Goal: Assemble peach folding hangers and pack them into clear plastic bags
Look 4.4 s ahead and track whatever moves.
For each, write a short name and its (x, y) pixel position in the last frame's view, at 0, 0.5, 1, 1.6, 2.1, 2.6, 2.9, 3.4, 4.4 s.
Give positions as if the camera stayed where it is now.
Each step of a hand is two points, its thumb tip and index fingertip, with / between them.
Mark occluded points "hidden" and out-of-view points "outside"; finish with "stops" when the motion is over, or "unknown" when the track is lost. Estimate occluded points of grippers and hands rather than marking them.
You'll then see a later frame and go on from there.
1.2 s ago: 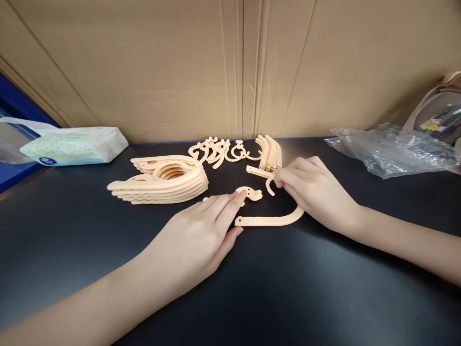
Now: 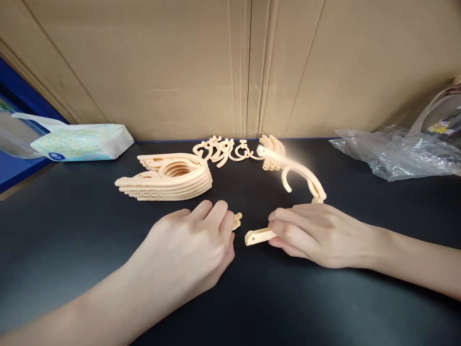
peach hanger extension arm: (236, 220) (239, 213) (235, 225) (238, 227) (241, 229) (242, 232) (244, 229) (246, 232) (247, 233)
left hand: (226, 225)/(220, 238) (221, 220)/(219, 236) (258, 237)/(225, 236) (249, 230)/(230, 238) (257, 234)/(228, 238) (255, 239)/(230, 240) (251, 235)/(228, 236) (249, 237)/(227, 237) (244, 231)/(226, 242)
right hand: (276, 232)/(280, 238) (272, 221)/(266, 217) (270, 225)/(266, 221) (271, 227)/(265, 220) (271, 232)/(267, 224) (272, 231)/(264, 222) (273, 234)/(262, 222) (273, 237)/(261, 225) (269, 237)/(259, 226)

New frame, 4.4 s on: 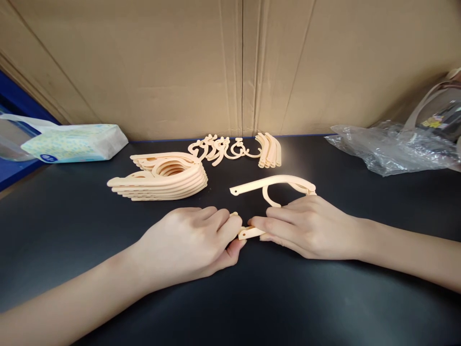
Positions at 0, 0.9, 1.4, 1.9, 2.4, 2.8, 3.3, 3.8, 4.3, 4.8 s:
peach folding hanger body: (301, 187) (299, 189) (286, 221) (289, 228) (290, 225) (293, 224) (293, 219) (292, 217) (289, 229) (277, 224)
peach hanger extension arm: (241, 231) hidden hidden hidden (176, 200) (244, 184) (249, 194) (264, 213) (256, 209) (248, 206)
left hand: (238, 229)/(220, 240) (240, 237)/(234, 243) (233, 225)/(228, 232) (225, 234)/(233, 232) (232, 231)/(239, 227) (218, 219)/(247, 220) (237, 232)/(241, 231) (244, 242)/(253, 242) (235, 232)/(256, 236) (228, 212)/(238, 218)
right hand: (263, 234)/(254, 223) (264, 239)/(255, 226) (282, 181)/(282, 180) (280, 181)/(270, 183) (269, 188)/(273, 176) (271, 175)/(277, 188) (282, 174)/(269, 167) (274, 176)/(264, 174) (268, 193)/(257, 187) (272, 200)/(257, 186)

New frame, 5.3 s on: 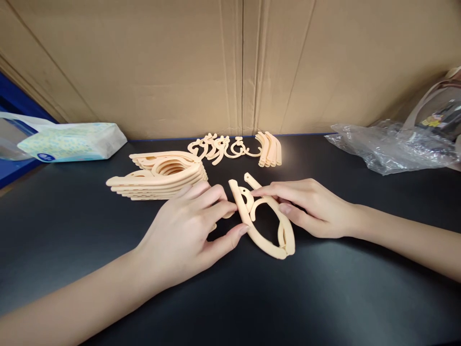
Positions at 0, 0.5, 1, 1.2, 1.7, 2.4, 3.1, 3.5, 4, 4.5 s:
peach folding hanger body: (272, 233) (245, 246) (237, 242) (235, 238) (235, 226) (231, 227) (227, 233) (240, 247) (231, 244) (227, 224)
peach hanger extension arm: (246, 200) (242, 199) (248, 201) (246, 199) (245, 193) (244, 199) (246, 200) (247, 198) (241, 198) (241, 192)
peach hanger extension arm: (220, 219) (220, 219) (220, 219) (220, 219) (220, 219) (275, 204) (289, 216) (287, 205) (288, 196) (282, 193)
left hand: (243, 221)/(240, 213) (232, 214)/(227, 214) (231, 212)/(234, 206) (230, 208)/(232, 202) (233, 203)/(232, 196) (231, 206)/(235, 196) (220, 207)/(234, 208) (234, 223)/(242, 224) (254, 253)/(241, 230) (236, 216)/(242, 209)
right hand: (276, 206)/(253, 197) (269, 237)/(239, 217) (267, 271)/(233, 207) (268, 278)/(229, 212) (276, 205)/(249, 178) (278, 202)/(250, 177) (282, 190)/(276, 198) (269, 201)/(283, 206) (272, 191)/(291, 198) (272, 190)/(285, 194)

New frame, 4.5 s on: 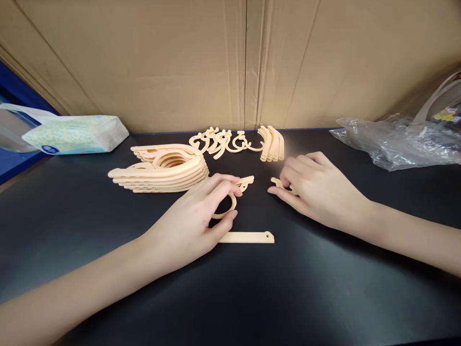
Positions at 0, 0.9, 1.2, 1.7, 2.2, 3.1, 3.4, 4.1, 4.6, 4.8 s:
peach folding hanger body: (227, 217) (236, 220) (237, 216) (237, 217) (236, 215) (241, 216) (241, 217) (244, 219) stops
peach hanger extension arm: (242, 185) (242, 177) (243, 175) (246, 174) (247, 174) (249, 177) (249, 178) (252, 180) stops
peach hanger extension arm: (284, 187) (275, 182) (272, 200) (280, 205) (280, 201) (281, 207) (278, 208) (285, 212) (286, 214) (287, 217)
left hand: (236, 209)/(242, 202) (247, 223)/(242, 225) (247, 219)/(239, 221) (247, 221)/(244, 223) (247, 219)/(242, 221) (247, 220)/(244, 226) (249, 220)/(243, 227) (249, 224)/(244, 229) stops
right hand: (273, 184)/(286, 188) (275, 182)/(287, 189) (275, 198)/(281, 209) (266, 213)/(287, 216) (266, 207)/(288, 211) (268, 215)/(286, 212) (267, 214)/(288, 212) (267, 214)/(287, 214) (269, 213)/(290, 214) (270, 212)/(292, 216)

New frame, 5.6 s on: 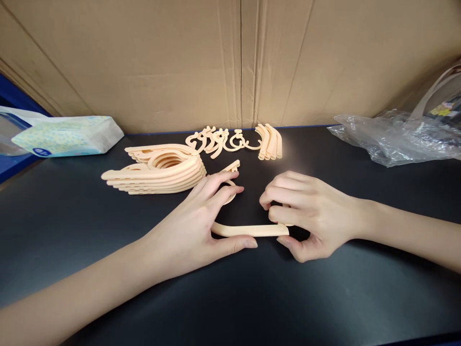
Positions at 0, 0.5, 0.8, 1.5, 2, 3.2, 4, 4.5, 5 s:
peach folding hanger body: (227, 229) (227, 228) (224, 227) (227, 230) (229, 229) (248, 209) (255, 209) (253, 206) (256, 204)
peach hanger extension arm: (233, 169) (233, 169) (233, 168) (234, 167) (231, 167) (242, 187) (232, 195) (235, 195) hidden
peach hanger extension arm: (282, 222) (289, 223) (286, 207) (257, 208) (261, 219) (261, 194) (232, 214) stops
left hand: (256, 246)/(245, 194) (255, 241)/(243, 195) (251, 228)/(244, 193) (253, 244)/(248, 177) (253, 252)/(251, 181) (220, 201)/(251, 180) (248, 230)/(241, 175) (251, 231)/(250, 180) (252, 233)/(251, 176)
right hand: (278, 232)/(281, 229) (269, 229)/(297, 220) (267, 210)/(288, 206) (268, 247)/(266, 218) (280, 253)/(272, 235) (279, 189)/(263, 180) (276, 220)/(244, 193) (266, 190)/(279, 191) (268, 189)/(283, 205)

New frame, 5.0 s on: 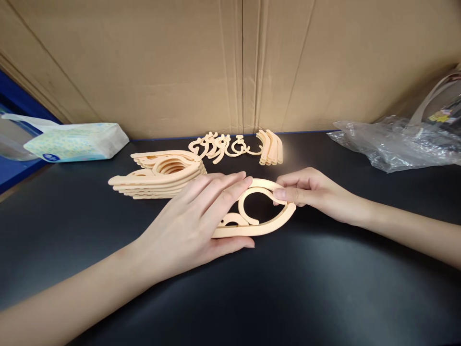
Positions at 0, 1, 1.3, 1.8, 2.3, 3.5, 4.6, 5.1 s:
peach folding hanger body: (258, 210) (163, 159) stops
left hand: (254, 238)/(253, 183) (150, 170)/(148, 131) (149, 175)/(148, 135) (154, 179)/(156, 142) (151, 178)/(156, 140) (158, 177)/(155, 142) (179, 186)/(174, 118) (235, 251)/(257, 200)
right hand: (269, 195)/(284, 211) (272, 176)/(270, 200) (271, 183)/(268, 202) (269, 189)/(268, 205) (269, 189)/(267, 205) stops

